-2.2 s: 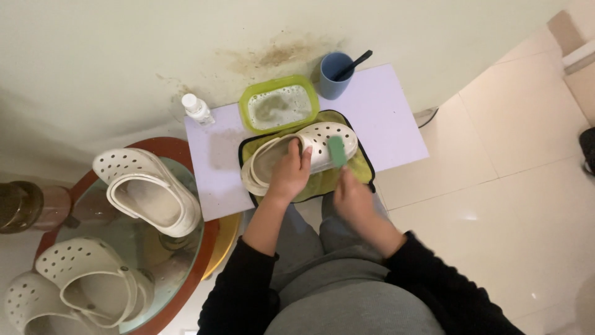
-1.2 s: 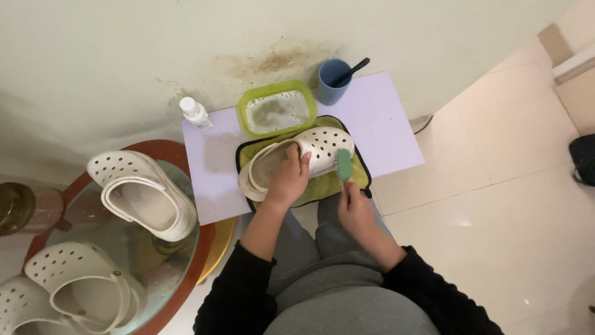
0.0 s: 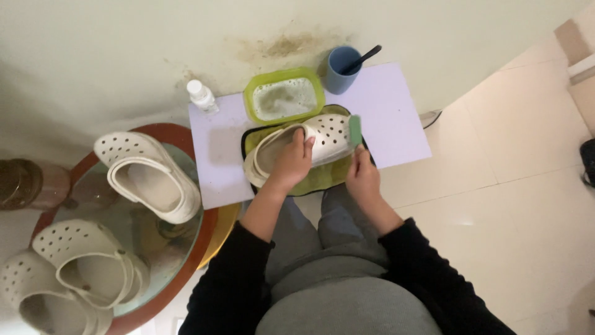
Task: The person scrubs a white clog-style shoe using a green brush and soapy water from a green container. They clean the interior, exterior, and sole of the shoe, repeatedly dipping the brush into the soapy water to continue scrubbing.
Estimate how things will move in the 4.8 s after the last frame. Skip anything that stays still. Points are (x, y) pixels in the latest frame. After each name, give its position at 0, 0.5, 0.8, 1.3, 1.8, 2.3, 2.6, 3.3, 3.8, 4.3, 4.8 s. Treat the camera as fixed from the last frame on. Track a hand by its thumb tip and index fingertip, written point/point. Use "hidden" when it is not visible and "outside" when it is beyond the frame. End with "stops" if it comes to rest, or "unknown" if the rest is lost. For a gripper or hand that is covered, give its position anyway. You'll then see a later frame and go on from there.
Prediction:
green scrub brush: (356, 140) (335, 148) (316, 169) (311, 186) (316, 177) (337, 157) (350, 130) (336, 149) (330, 139) (326, 141) (363, 132)
left hand: (315, 139)/(303, 134) (313, 138)/(304, 132) (312, 136)/(302, 128) (315, 135)/(305, 128) (318, 136)/(310, 137) (317, 140)/(309, 145) (318, 142)/(310, 146) (316, 141)/(310, 144) (314, 139)/(312, 145) (314, 144)/(309, 151) (328, 171)/(320, 170)
right hand: (354, 159)/(356, 154) (326, 165)/(329, 162) (310, 188)/(315, 188) (309, 206)/(313, 200) (310, 194)/(314, 194) (334, 177)/(335, 173) (350, 154)/(353, 137) (334, 165)/(334, 158) (331, 153)/(331, 151) (330, 154)/(330, 154) (369, 150)/(372, 140)

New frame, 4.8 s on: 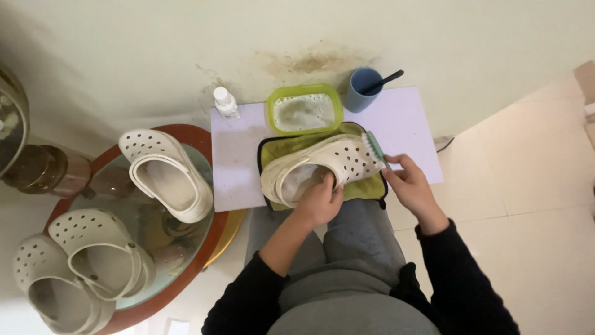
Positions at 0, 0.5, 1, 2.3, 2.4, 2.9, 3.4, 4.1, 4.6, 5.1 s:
white clog shoe: (325, 166) (317, 161) (315, 163) (315, 157) (315, 159) (314, 161) (315, 160) (313, 158) (313, 152) (314, 153)
green scrub brush: (379, 154) (383, 149) (332, 112) (343, 183) (348, 191) (344, 188) (328, 178) (339, 195) (334, 184) (325, 174)
left hand: (342, 189)/(334, 186) (335, 178)/(331, 187) (328, 183)/(323, 173) (284, 161)/(306, 170) (285, 166)/(307, 172) (278, 156)/(304, 173) (277, 159)/(304, 173) (275, 166)/(308, 166) (279, 154)/(308, 156) (276, 156)/(307, 167)
right hand: (384, 171)/(387, 161) (375, 164)/(382, 162) (337, 123)/(342, 116) (350, 199)/(351, 198) (355, 207)/(357, 207) (351, 205)/(354, 206) (336, 192)/(336, 190) (349, 209)/(347, 203) (344, 201)/(342, 199) (331, 188)/(333, 189)

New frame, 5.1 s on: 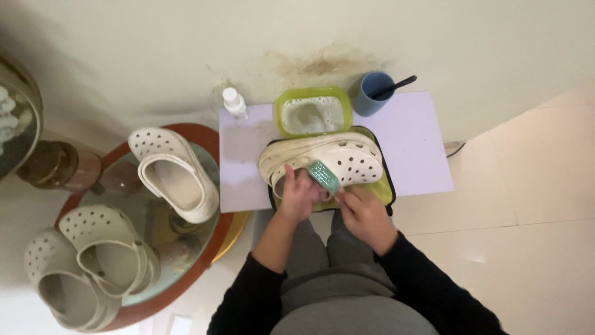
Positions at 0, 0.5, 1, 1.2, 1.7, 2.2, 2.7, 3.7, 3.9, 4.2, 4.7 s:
white clog shoe: (321, 160) (321, 164) (322, 161) (319, 163) (321, 164) (323, 167) (320, 167) (321, 173) stops
green scrub brush: (331, 183) (352, 167) (380, 169) (341, 155) (372, 159) (403, 167) (350, 143) (349, 153) (374, 148) (327, 155) (351, 150)
left hand: (283, 162)/(313, 174) (315, 169)/(315, 180) (310, 167)/(311, 176) (310, 168)/(311, 176) (312, 170)/(312, 180) (311, 173)/(311, 181) (313, 173)/(313, 180) (317, 183)/(319, 193) stops
right hand: (336, 197)/(339, 199) (355, 181)/(355, 181) (382, 182)/(384, 182) (352, 169)/(348, 167) (378, 168)/(381, 168) (408, 177)/(412, 179) (362, 152)/(365, 151) (360, 156)/(362, 153) (385, 152)/(389, 150) (337, 158)/(340, 154) (365, 153)/(367, 149)

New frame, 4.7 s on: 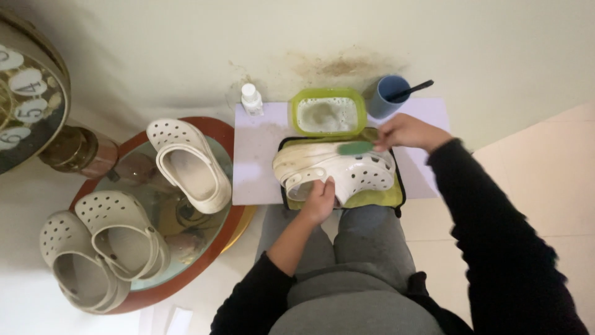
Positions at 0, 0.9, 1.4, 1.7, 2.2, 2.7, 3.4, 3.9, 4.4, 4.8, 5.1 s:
green scrub brush: (364, 147) (313, 159) (296, 161) (317, 154) (288, 160) (307, 154) (358, 145) (316, 158) (342, 151) (347, 150) (314, 157)
right hand: (378, 151)/(381, 147) (326, 163)/(326, 156) (306, 164)/(304, 161) (329, 156)/(330, 151) (296, 164)/(299, 160) (317, 158)/(321, 152) (370, 146)/(372, 144) (324, 164)/(327, 158) (353, 157)/(354, 153) (360, 155)/(359, 151) (324, 161)/(322, 158)

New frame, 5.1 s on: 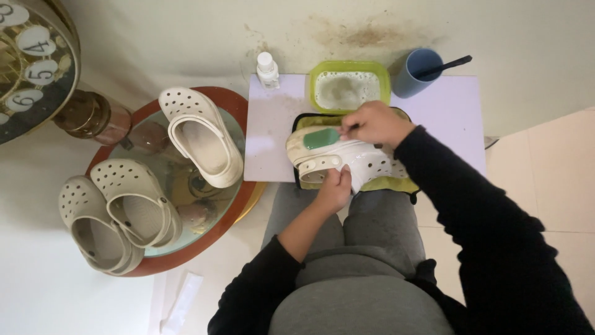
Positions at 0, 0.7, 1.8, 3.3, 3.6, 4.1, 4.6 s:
green scrub brush: (331, 136) (334, 135) (327, 143) (294, 162) (351, 149) (295, 149) (344, 130)
left hand: (345, 167)/(345, 174) (346, 168)/(347, 179) (346, 172)/(345, 173) (351, 174)/(352, 163) (347, 167)/(348, 163) (348, 170)/(348, 175) (346, 172)/(347, 175)
right hand: (342, 141)/(340, 137) (344, 141)/(343, 136) (339, 147)/(337, 143) (306, 165)/(313, 164) (363, 153)/(365, 150) (305, 152)/(309, 150) (355, 136)/(359, 133)

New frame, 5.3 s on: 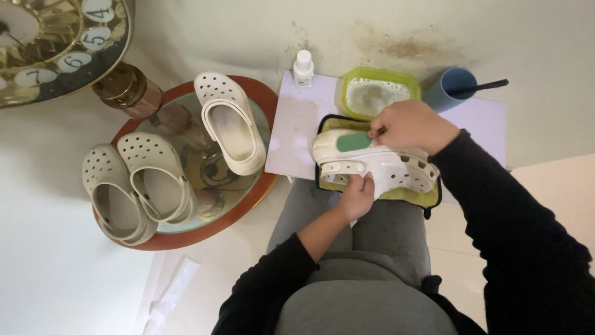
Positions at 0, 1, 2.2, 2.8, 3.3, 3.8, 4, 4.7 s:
green scrub brush: (363, 139) (346, 138) (415, 167) (400, 159) (445, 171) (438, 168) (488, 176) (499, 164)
left hand: (370, 177)/(368, 188) (369, 177)/(368, 188) (366, 180)/(364, 184) (375, 173)/(376, 179) (365, 184)/(364, 183) (366, 185)/(364, 183) (374, 174)/(370, 171) (371, 177)/(369, 173)
right hand: (376, 143)/(381, 146) (356, 145)/(359, 142) (419, 179)/(424, 178) (410, 162)/(411, 162) (454, 181)/(459, 178) (446, 178)/(451, 176) (492, 188)/(498, 181) (497, 182)/(505, 176)

